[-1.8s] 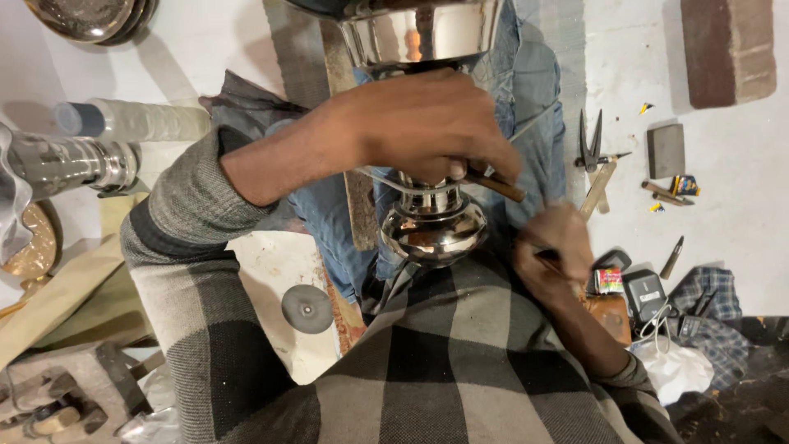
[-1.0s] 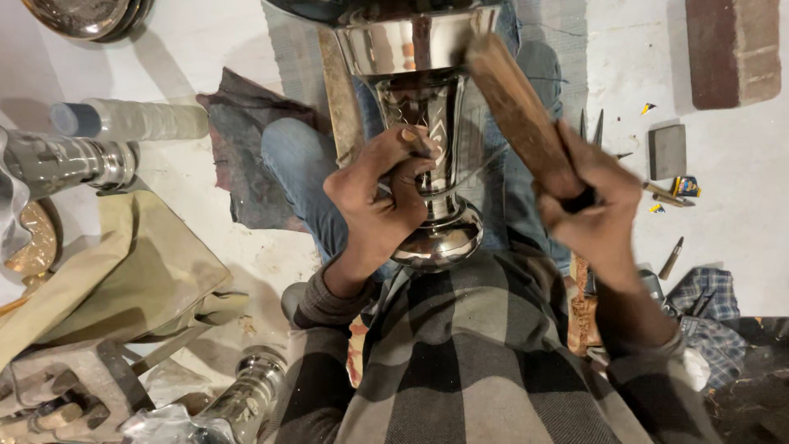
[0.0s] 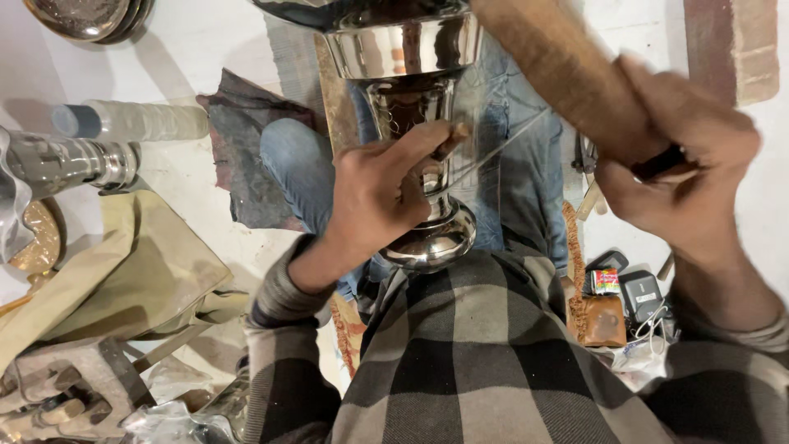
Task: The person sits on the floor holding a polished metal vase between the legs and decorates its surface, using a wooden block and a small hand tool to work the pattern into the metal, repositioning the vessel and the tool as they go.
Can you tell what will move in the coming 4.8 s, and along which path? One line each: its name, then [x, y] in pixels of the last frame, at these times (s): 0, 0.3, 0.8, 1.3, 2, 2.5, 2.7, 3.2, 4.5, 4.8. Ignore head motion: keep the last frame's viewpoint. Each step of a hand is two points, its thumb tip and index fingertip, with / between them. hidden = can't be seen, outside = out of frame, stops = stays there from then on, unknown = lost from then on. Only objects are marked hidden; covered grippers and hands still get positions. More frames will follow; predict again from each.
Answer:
long wooden block: [570, 74] [604, 173] [585, 255] [580, 255] [550, 244] [490, 290] [521, 281] [578, 156] [511, 31] outside
small metal chisel: [449, 142] [478, 158] [490, 203] [489, 216] [484, 218] [365, 188] [364, 130] [464, 79] [408, 82] [402, 74]
left hand: [403, 175]/[438, 124] [416, 171]/[483, 149] [450, 153]/[504, 187] [462, 180]/[489, 208] [473, 186]/[493, 216] [380, 203]/[368, 174] [387, 148]/[372, 118] [416, 81]/[472, 55] [385, 104]/[415, 55] [383, 89]/[390, 62]
right hand: [618, 175]/[596, 118] [576, 221]/[584, 194] [526, 232]/[545, 220] [527, 224]/[540, 217] [535, 242]/[542, 243] [493, 246]/[505, 207] [515, 260]/[518, 214] [531, 212]/[536, 202] [645, 128]/[625, 36] [617, 85]/outside

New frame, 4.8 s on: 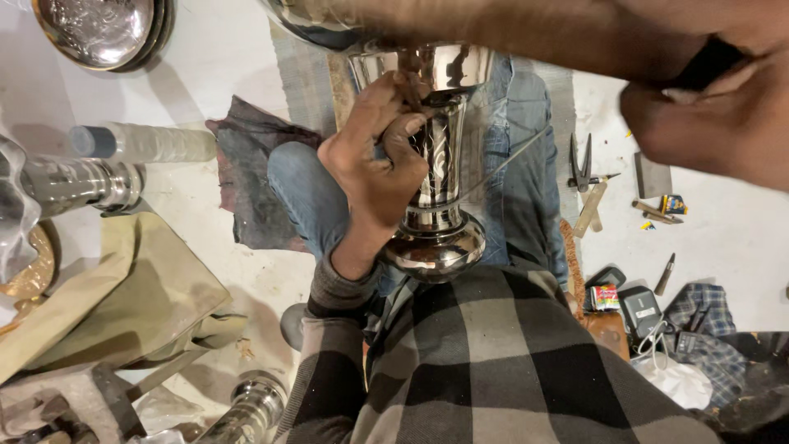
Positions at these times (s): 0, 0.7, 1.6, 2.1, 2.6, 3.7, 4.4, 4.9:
long wooden block: [542, 31] [598, 84] [543, 175] [585, 230] [619, 159] [647, 62] [593, 84] [695, 153]
small metal chisel: [412, 99] [454, 98] [484, 136] [487, 164] [490, 131] [453, 106] [461, 114] [476, 138]
left hand: [394, 112]/[401, 88] [423, 142]/[455, 74] [434, 127]/[494, 115] [448, 128]/[496, 149] [433, 115]/[495, 110] [410, 121]/[445, 82] [422, 138]/[456, 95] [414, 131]/[488, 125]
right hand: [606, 106]/[571, 21] [574, 153]/[595, 90] [540, 238]/[554, 219] [541, 234]/[573, 233] [592, 212]/[629, 171] [605, 156]/[624, 80] [569, 159]/[599, 77] [596, 207]/[626, 201]

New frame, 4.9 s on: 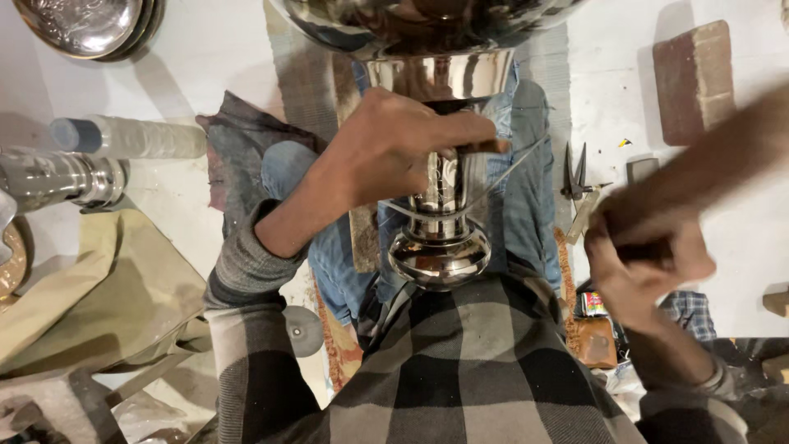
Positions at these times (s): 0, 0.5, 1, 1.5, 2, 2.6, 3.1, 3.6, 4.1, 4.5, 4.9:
long wooden block: [697, 170] [619, 215] [620, 81] [560, 124] [651, 141] [554, 155] [556, 102] [566, 164] [647, 261] [557, 196] [585, 204]
small metal chisel: [483, 147] [492, 164] [458, 118] [436, 133] [467, 132] [450, 120] [443, 125] [477, 139] [491, 170] [503, 142] [500, 153]
left hand: [420, 137]/[496, 134] [440, 140]/[508, 157] [421, 127]/[454, 96] [424, 139]/[459, 103] [412, 139]/[464, 112] [414, 120]/[449, 92] [417, 127]/[453, 92] [437, 124]/[491, 118] [459, 138]/[504, 160] [466, 118]/[516, 122] [461, 115]/[512, 132]
right hand: [598, 218]/[629, 214] [592, 242]/[612, 230] [661, 183]/[674, 83] [657, 178]/[662, 166] [632, 198]/[649, 123] [544, 225]/[570, 175] [632, 184]/[658, 103] [593, 224]/[628, 182] [584, 248]/[615, 237] [536, 245]/[567, 211] [548, 241]/[571, 224]

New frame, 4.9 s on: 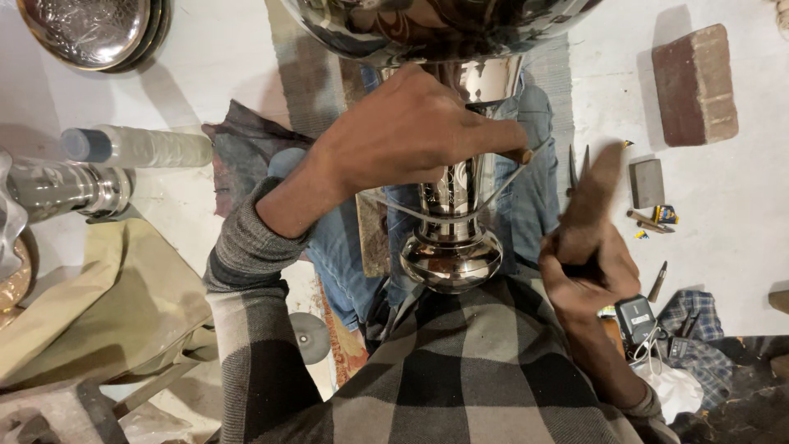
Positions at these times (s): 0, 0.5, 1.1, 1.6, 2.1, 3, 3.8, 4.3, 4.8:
long wooden block: [592, 203] [568, 175] [579, 126] [598, 49] [571, 54] [490, 69] [475, 98] [578, 89] [556, 98]
small metal chisel: [509, 153] [487, 142] [461, 119] [391, 231] [387, 196] [427, 144] [433, 152] [468, 148] [473, 150]
left hand: [469, 117]/[521, 133] [435, 126]/[498, 122] [423, 121]/[455, 101] [411, 239]/[386, 219] [400, 204]/[385, 187] [420, 154]/[413, 125] [422, 159]/[427, 123] [427, 177]/[459, 134] [430, 171]/[463, 141]
right hand: [555, 241]/[578, 223] [595, 228]/[638, 199] [632, 197]/[658, 128] outside unknown

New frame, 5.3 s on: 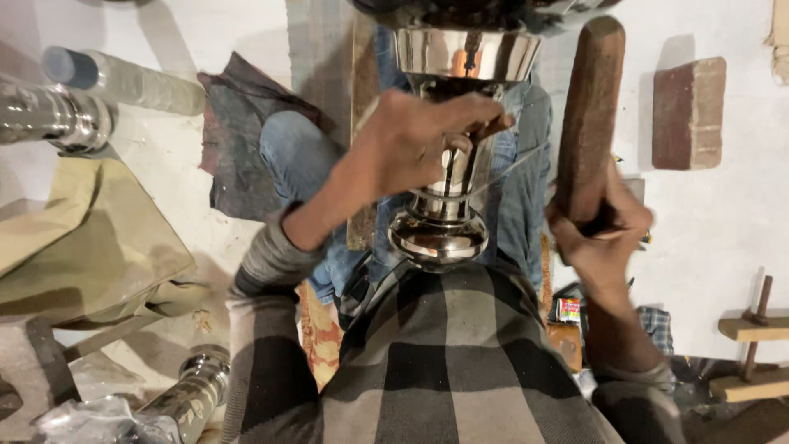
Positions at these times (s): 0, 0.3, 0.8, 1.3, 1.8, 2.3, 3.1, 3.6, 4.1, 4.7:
long wooden block: [589, 123] [550, 177] [608, 209] [564, 119] [512, 81] [435, 47] [607, 63] [537, 193] [600, 228] [657, 131]
small metal chisel: [488, 128] [501, 147] [503, 156] [468, 133] [443, 130] [435, 124] [438, 105] [496, 133] [502, 158] [482, 126]
left hand: [439, 141]/[493, 112] [448, 134]/[526, 128] [452, 132]/[524, 139] [444, 144]/[488, 117] [428, 137]/[456, 113] [422, 140]/[438, 113] [444, 117]/[453, 104] [438, 136]/[511, 112] [448, 125]/[527, 145] [443, 136]/[491, 115]
right hand: [557, 214]/[578, 148] [535, 245]/[562, 194] [579, 242]/[607, 225] [634, 183]/[639, 110] [614, 131]/[564, 19] [579, 107]/outside [564, 145]/[582, 86] [518, 243]/[547, 201] [561, 242]/[579, 234] [629, 186]/[626, 129]

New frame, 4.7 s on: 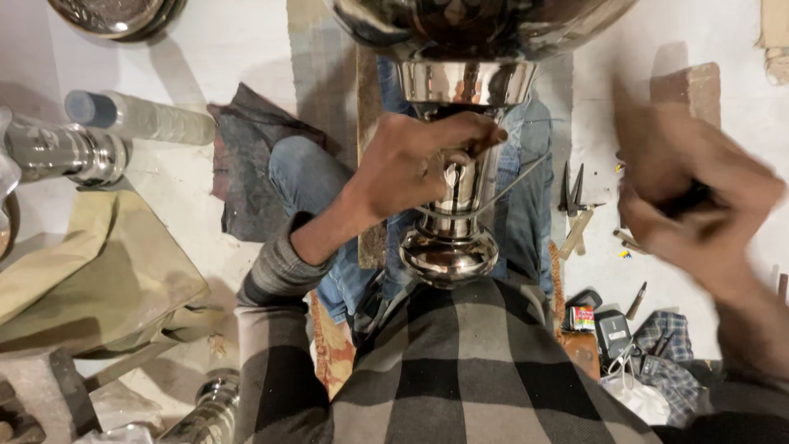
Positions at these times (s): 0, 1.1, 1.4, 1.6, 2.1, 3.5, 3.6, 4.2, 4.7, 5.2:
long wooden block: [653, 142] [474, 63] [473, 107] [473, 76] [478, 45] [502, 87] [498, 81] [583, 206] [548, 172] [551, 83]
small metal chisel: [483, 143] [443, 139] [437, 144] [438, 130] [455, 132] [445, 143] [441, 144] [460, 111] [481, 125] [469, 111]
left hand: [446, 154]/[492, 133] [427, 158]/[449, 135] [427, 152]/[444, 134] [430, 150]/[435, 120] [440, 142]/[459, 121] [429, 155]/[438, 142] [427, 152]/[435, 142] [455, 120]/[467, 95] [431, 140]/[488, 100] [430, 133]/[466, 93]
right hand: [631, 194]/[623, 141] [578, 107]/outside [613, 136]/[522, 61] [603, 123]/[528, 43] [609, 128]/[547, 45] [618, 143]/[553, 69] [623, 135]/[529, 53] [515, 233]/[536, 226] [539, 232]/[569, 185] [647, 158]/[657, 77]

